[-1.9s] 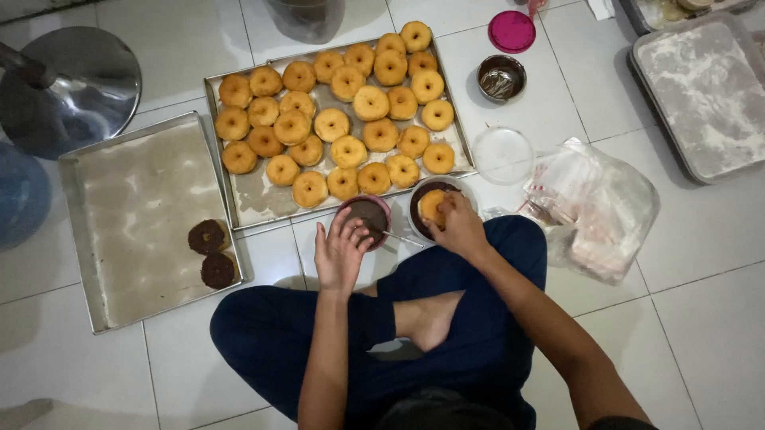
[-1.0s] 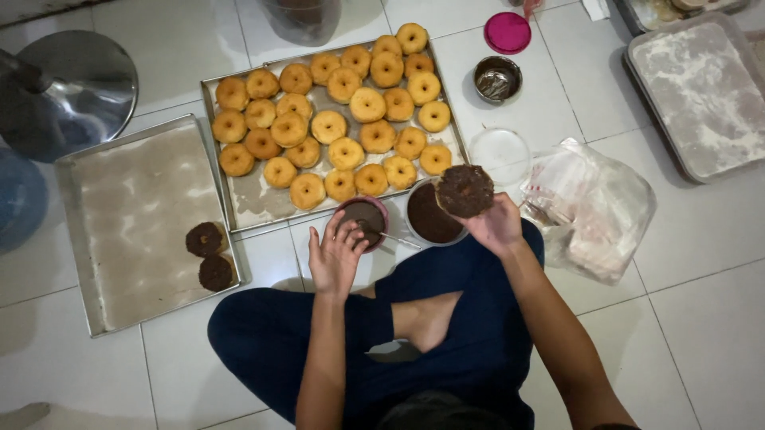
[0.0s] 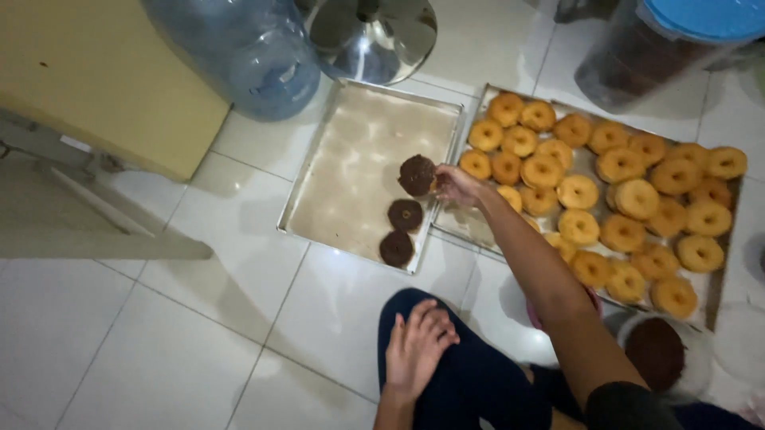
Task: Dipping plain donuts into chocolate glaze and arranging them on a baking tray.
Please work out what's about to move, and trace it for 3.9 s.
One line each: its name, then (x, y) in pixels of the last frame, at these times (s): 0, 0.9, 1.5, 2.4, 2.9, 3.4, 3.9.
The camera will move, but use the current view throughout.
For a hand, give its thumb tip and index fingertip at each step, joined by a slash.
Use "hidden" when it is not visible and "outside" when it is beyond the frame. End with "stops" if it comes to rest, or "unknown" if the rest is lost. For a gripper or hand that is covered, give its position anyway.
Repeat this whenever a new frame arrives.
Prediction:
golden ring donut: (511, 236) (511, 236) (511, 236) (511, 236) (514, 229) (534, 234) (596, 265)
left hand: (398, 315)/(434, 303) (404, 296)/(442, 288) (409, 297)/(446, 287) (513, 227)/(509, 220) (513, 234)/(489, 218) (531, 243)/(524, 223) (585, 278)/(583, 255)
right hand: (433, 171)/(434, 173) (436, 163)/(420, 164) (438, 155)/(430, 156) (636, 325)/(630, 305) (596, 350)/(607, 328) (605, 349)/(613, 331) (619, 308)/(651, 271)

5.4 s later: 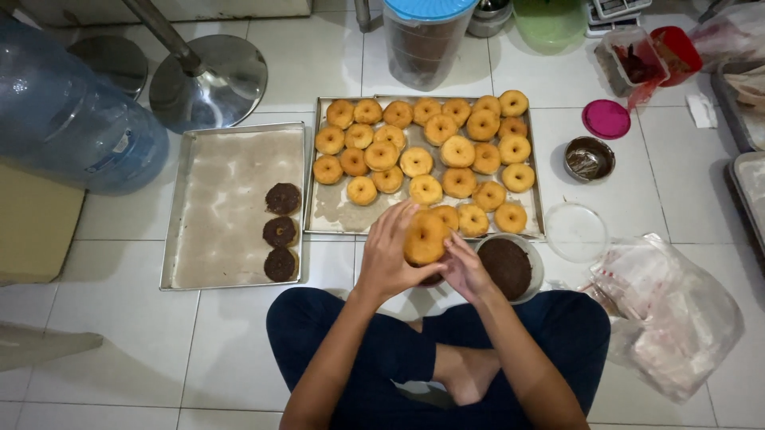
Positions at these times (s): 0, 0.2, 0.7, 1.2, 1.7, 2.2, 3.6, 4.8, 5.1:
golden ring donut: (424, 238) (423, 236) (391, 232) (386, 243) (389, 243) (410, 258) (398, 245) (384, 239) (385, 238)
metal spoon: hidden hidden (453, 276) (448, 277) (445, 268) (452, 271) (455, 258) (470, 255) (470, 253)
left hand: (448, 268)/(419, 203) (439, 269)/(424, 207) (363, 227)/(393, 217) (362, 232)/(387, 226) (385, 236)/(385, 219) (407, 261)/(410, 247) (378, 233)/(401, 228) (361, 232)/(379, 224) (361, 231)/(380, 222)
right hand: (446, 242)/(441, 223) (443, 242)/(441, 221) (468, 243)/(452, 219) (459, 297)/(466, 282) (454, 275)/(458, 273) (466, 281)/(468, 281) (469, 265)/(467, 261) (483, 259)/(479, 255) (489, 256)/(483, 253)

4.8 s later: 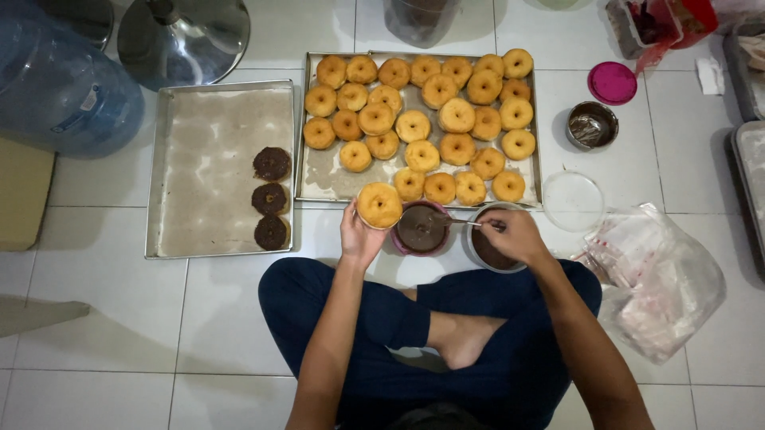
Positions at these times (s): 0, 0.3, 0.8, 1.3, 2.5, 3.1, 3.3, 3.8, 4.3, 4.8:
golden ring donut: (379, 205) (380, 204) (403, 202) (407, 201) (410, 206) (407, 206) (409, 207) (417, 211) stops
metal spoon: (467, 222) (468, 220) (454, 215) (444, 217) (444, 230) (446, 228) (454, 224) (458, 206) (448, 207) (456, 205)
left hand: (355, 198)/(374, 190) (356, 197)/(375, 188) (380, 191)/(400, 184) (384, 191)/(406, 183) (389, 195)/(410, 187) (385, 196)/(406, 186) (386, 198)/(407, 187) (394, 198)/(416, 191) stops
right hand: (481, 226)/(477, 222) (487, 224)/(480, 220) (479, 220)/(471, 215) (462, 224)/(458, 221) (458, 234)/(451, 232) (466, 234)/(462, 233) (473, 230)/(469, 229) (475, 214)/(470, 211) (466, 215)/(459, 211) (473, 212)/(467, 208)

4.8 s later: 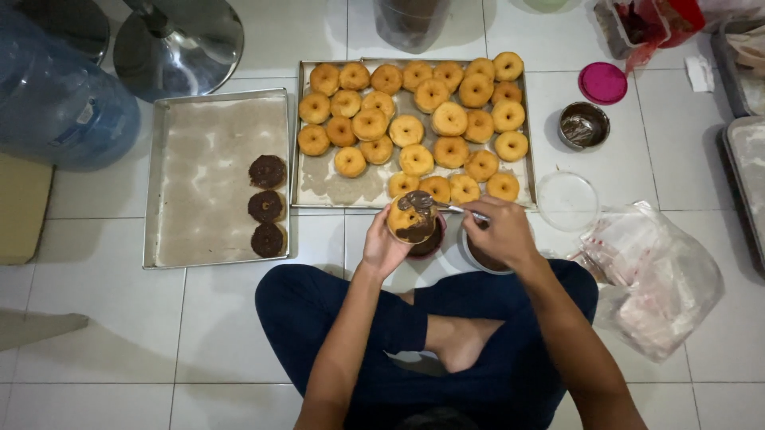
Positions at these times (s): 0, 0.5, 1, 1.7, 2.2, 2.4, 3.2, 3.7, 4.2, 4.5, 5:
golden ring donut: (412, 217) (398, 213) (406, 216) (406, 219) (408, 219) (405, 216) (404, 216) (400, 209) (395, 205) stops
metal spoon: (448, 208) (452, 213) (439, 209) (434, 213) (440, 205) (435, 211) (439, 211) (432, 227) (432, 231) (432, 231) (445, 221)
left hand: (391, 205)/(413, 198) (375, 199)/(399, 193) (386, 201)/(409, 195) (383, 202)/(409, 199) (387, 206)/(410, 201) (385, 203)/(409, 198) (382, 203)/(404, 195) (378, 200)/(400, 188) (373, 198)/(394, 186) stops
right hand: (465, 214)/(459, 210) (469, 222)/(463, 218) (453, 215)/(447, 212) (441, 216)/(446, 215) (452, 209)/(458, 208) (447, 218)/(450, 217) (454, 213)/(457, 212) (439, 228)/(443, 231) (438, 234)/(442, 235) (438, 235)/(439, 233) (460, 226)/(461, 229)

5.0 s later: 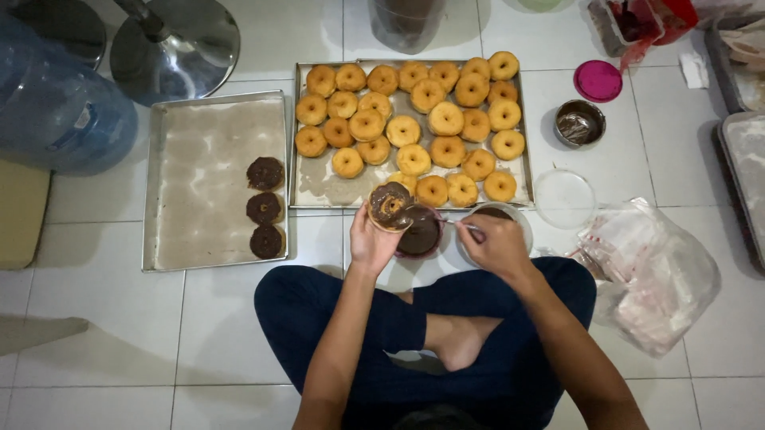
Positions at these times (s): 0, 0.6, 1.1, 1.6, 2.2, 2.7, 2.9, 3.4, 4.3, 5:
golden ring donut: (391, 207) (393, 208) (379, 212) (378, 209) (397, 212) (402, 211) (404, 211) (404, 213) stops
metal spoon: (443, 220) (440, 228) (437, 242) (455, 227) (444, 217) (432, 211) stops
left hand: (367, 200)/(389, 188) (369, 202)/(390, 187) (353, 207)/(373, 195) (353, 206)/(373, 193) (372, 205)/(394, 193) (377, 204)/(401, 192) (379, 204)/(402, 193) (379, 203)/(403, 192) (381, 205)/(406, 194) (382, 206)/(407, 198)
right hand: (458, 224)/(459, 227) (452, 232)/(453, 234) (447, 245)/(449, 247) (466, 228)/(470, 229) (459, 221)/(456, 220) (444, 213)/(448, 214) (446, 213)/(448, 209) (456, 206)/(457, 204) (456, 212)/(456, 212) (459, 213)/(461, 215)

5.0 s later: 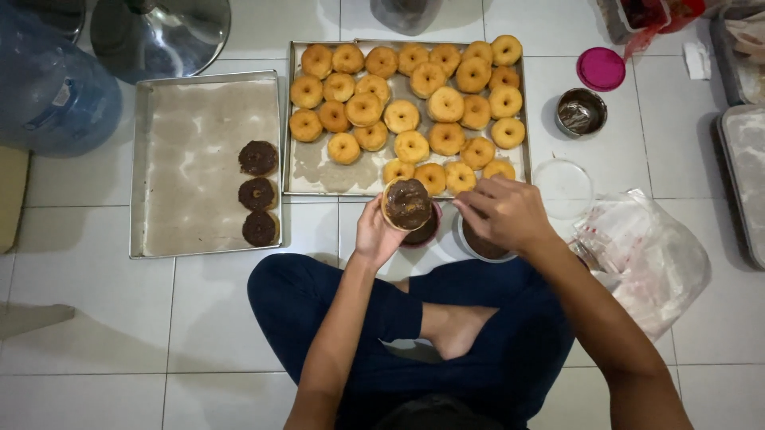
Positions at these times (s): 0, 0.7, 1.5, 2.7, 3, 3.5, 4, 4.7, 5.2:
metal spoon: (438, 199) (440, 208) (432, 223) (459, 201) (456, 215) (450, 200) (448, 199) (433, 226) (436, 201)
left hand: (380, 193)/(405, 185) (383, 192)/(407, 181) (377, 198)/(403, 188) (373, 203)/(398, 197) (367, 196)/(391, 187) (370, 197)/(394, 185) (365, 195)/(390, 183) (370, 191)/(392, 177) (378, 198)/(402, 188)
right hand: (460, 202)/(461, 204) (455, 210)/(457, 216) (447, 221)/(450, 225) (474, 202)/(476, 205) (470, 216)/(473, 221) (466, 206)/(467, 211) (463, 201)/(462, 210) (446, 228)/(446, 232) (449, 203)/(449, 210)

